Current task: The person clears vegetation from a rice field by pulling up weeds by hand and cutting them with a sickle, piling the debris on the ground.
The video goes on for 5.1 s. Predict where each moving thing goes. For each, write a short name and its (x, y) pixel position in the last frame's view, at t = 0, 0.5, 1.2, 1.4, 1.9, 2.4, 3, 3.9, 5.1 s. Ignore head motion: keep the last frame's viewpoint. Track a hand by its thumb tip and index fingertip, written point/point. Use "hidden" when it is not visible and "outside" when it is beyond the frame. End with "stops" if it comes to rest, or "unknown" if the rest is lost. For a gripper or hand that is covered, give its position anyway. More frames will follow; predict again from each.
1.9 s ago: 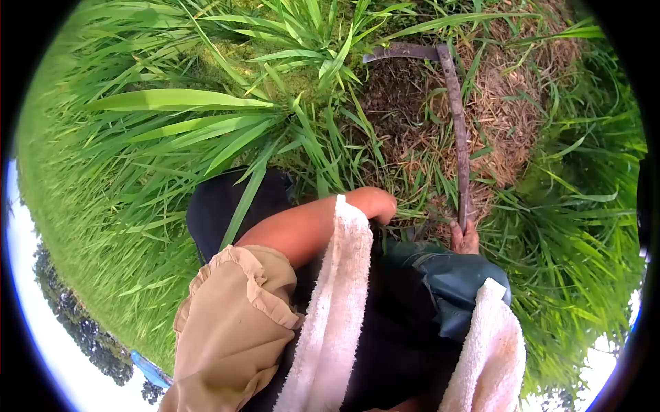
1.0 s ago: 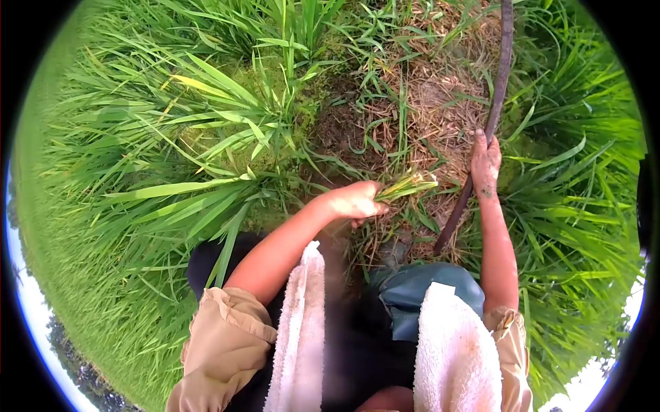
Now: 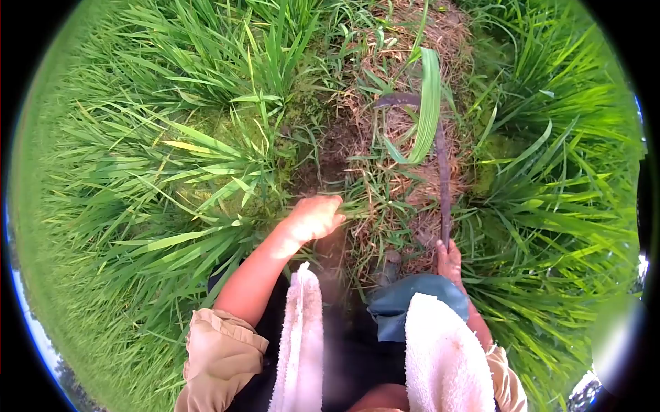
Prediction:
long-handled sickle: (444, 175) (444, 169) (439, 117) (418, 106) (402, 96) (399, 102) (399, 125) (390, 142) (407, 119)
left hand: (343, 217)/(337, 203) (340, 211)/(334, 195) (374, 217)/(371, 215) (369, 203)/(369, 202) (364, 188)/(366, 187) (363, 190)/(365, 189) (356, 190)/(357, 188) (406, 153)/(406, 161) (425, 146)/(421, 152)
right hand: (440, 240)/(439, 247) (437, 230)/(436, 235) (432, 177)/(428, 186) (417, 156)/(421, 162) (406, 145)/(411, 151) (406, 144)/(413, 152) (404, 155)/(412, 160) (397, 226)/(401, 230) (419, 221)/(423, 220)

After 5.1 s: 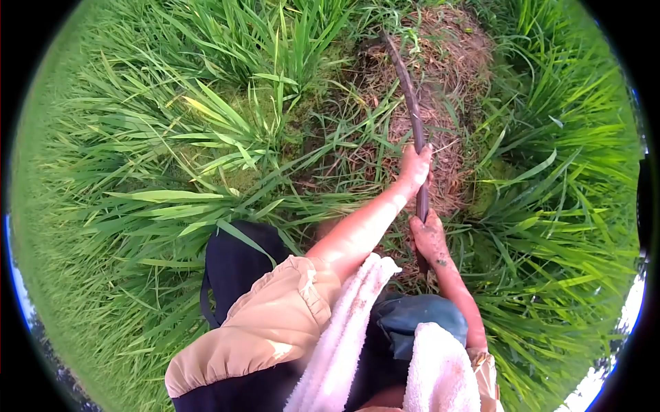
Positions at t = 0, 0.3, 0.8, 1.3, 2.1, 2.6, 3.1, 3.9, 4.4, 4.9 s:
long-handled sickle: (417, 124) (415, 150) (412, 122) (406, 114) (386, 132) (375, 147) (366, 141) (369, 119) (371, 141) (435, 67)
left hand: (430, 153)/(425, 159) (433, 192)/(427, 193) (428, 166)/(424, 170) (417, 145)/(413, 151) (403, 160)/(400, 166) (399, 176)/(394, 180) (381, 159)/(380, 170) (384, 139)/(379, 148) (391, 171)/(386, 178) (435, 109)/(429, 110)
right hand: (412, 224)/(417, 224) (412, 262)/(416, 256) (408, 239)/(412, 235) (400, 214)/(404, 212) (382, 233)/(388, 224) (388, 249)/(391, 240) (379, 229)/(384, 221) (372, 209)/(380, 203) (380, 243)/(384, 233) (401, 153)/(404, 157)

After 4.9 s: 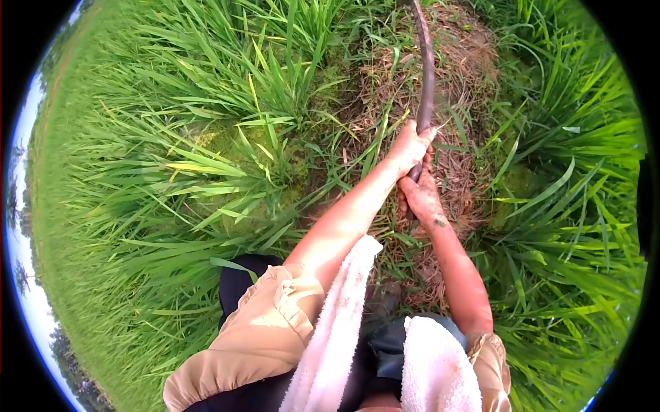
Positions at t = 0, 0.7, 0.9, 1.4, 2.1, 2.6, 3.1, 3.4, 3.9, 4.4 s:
long-handled sickle: (428, 82) (460, 47) (447, 86) (449, 32) (445, 46) (505, 55) (519, 180) outside (486, 20) (501, 62)
left hand: (434, 130)/(429, 132) (429, 150)/(423, 130) (375, 190)/(376, 181) (343, 197)/(343, 191) (324, 238)/(327, 230) (289, 304)/(289, 292) outside outside (220, 397)/(223, 399) outside
right hand: (400, 186)/(403, 190) (428, 129)/(431, 127) (426, 162)/(430, 161) (431, 110)/(435, 110) (431, 147)/(435, 144) (495, 223)/(499, 212) (523, 362)/(527, 347) (523, 130)/(524, 128) (550, 149)/(546, 141) (618, 201)/(610, 198)

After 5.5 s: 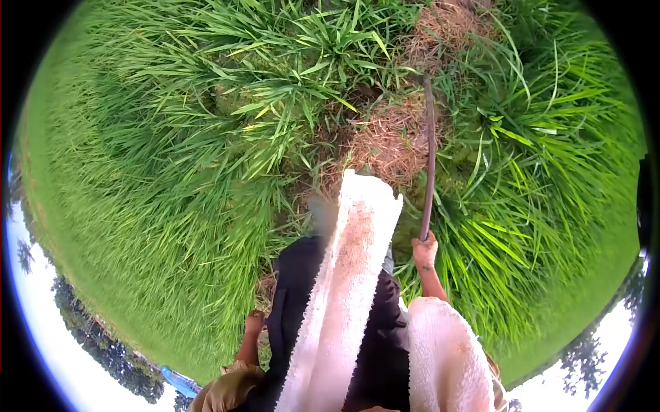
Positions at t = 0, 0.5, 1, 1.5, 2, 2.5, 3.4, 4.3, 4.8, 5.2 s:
long-handled sickle: (431, 154) (422, 205) (413, 161) (431, 89) (409, 122) (392, 197) (377, 135) (462, 40) (470, 72) (462, 66)
left hand: (263, 313)/(264, 313) (258, 298)/(261, 300) (256, 286)/(258, 287) (259, 285)/(258, 284) (261, 286)/(262, 288) (258, 293)/(260, 295) (267, 282)/(269, 284) (259, 272)/(257, 271) (269, 267)/(271, 268) (276, 267)/(278, 268)
right hand: (416, 237)/(419, 232) (401, 294)/(405, 287) (405, 238)/(410, 231) (406, 179)/(410, 175) (399, 216)/(404, 211) (400, 282)/(403, 275) (391, 221)/(395, 214) (450, 119)/(454, 116) (471, 167)/(474, 166) (468, 140)/(472, 137)

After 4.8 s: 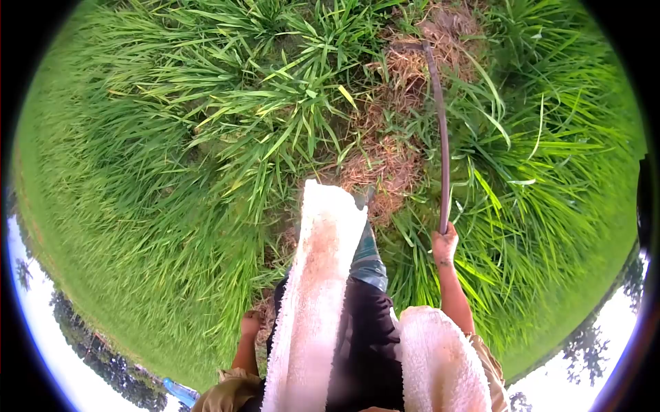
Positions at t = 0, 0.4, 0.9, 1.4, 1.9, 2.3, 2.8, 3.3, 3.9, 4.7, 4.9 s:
long-handled sickle: (443, 129) (437, 117) (477, 92) (439, 177) (410, 178) (435, 100) (400, 148) (391, 163) (378, 141) (383, 164) (416, 214)
left hand: (258, 314)/(260, 313) (264, 314)/(266, 314) (262, 311)/(264, 311) (271, 309)/(272, 310) (257, 298)/(259, 298) (260, 294)/(261, 294) (256, 306)/(257, 308) (254, 300)/(255, 302) (257, 296)/(258, 298) (255, 303)/(256, 305) (259, 302)/(261, 304)
right hand: (436, 232)/(439, 230) (437, 200)/(442, 194) (460, 195)/(463, 191) (430, 273)/(432, 270) (410, 265)/(414, 257) (425, 203)/(429, 199) (397, 230)/(401, 223) (395, 243)/(399, 237) (387, 215)/(390, 210) (402, 250)/(406, 243) (429, 312)/(432, 306)

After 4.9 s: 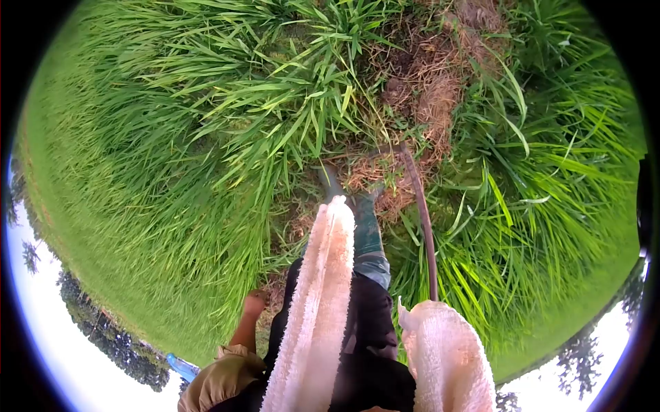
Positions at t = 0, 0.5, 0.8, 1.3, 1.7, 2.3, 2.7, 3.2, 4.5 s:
long-handled sickle: (425, 216) (477, 188) (449, 230) (225, 265) (193, 230) (199, 218) (207, 225) (198, 224) (564, 181)
left hand: (262, 294)/(264, 295) (256, 294)/(258, 293) (259, 271)/(260, 269) (205, 222)/(221, 219) (198, 218)/(201, 224) (207, 213)/(210, 216) (219, 220)/(221, 227) (209, 222)/(216, 225) (234, 211)/(236, 197)
right hand: (427, 317)/(431, 312) (442, 301)/(448, 295) (433, 334)/(441, 330) (384, 372)/(392, 367) (208, 394)/(197, 379) outside outside outside (521, 283)/(522, 279)

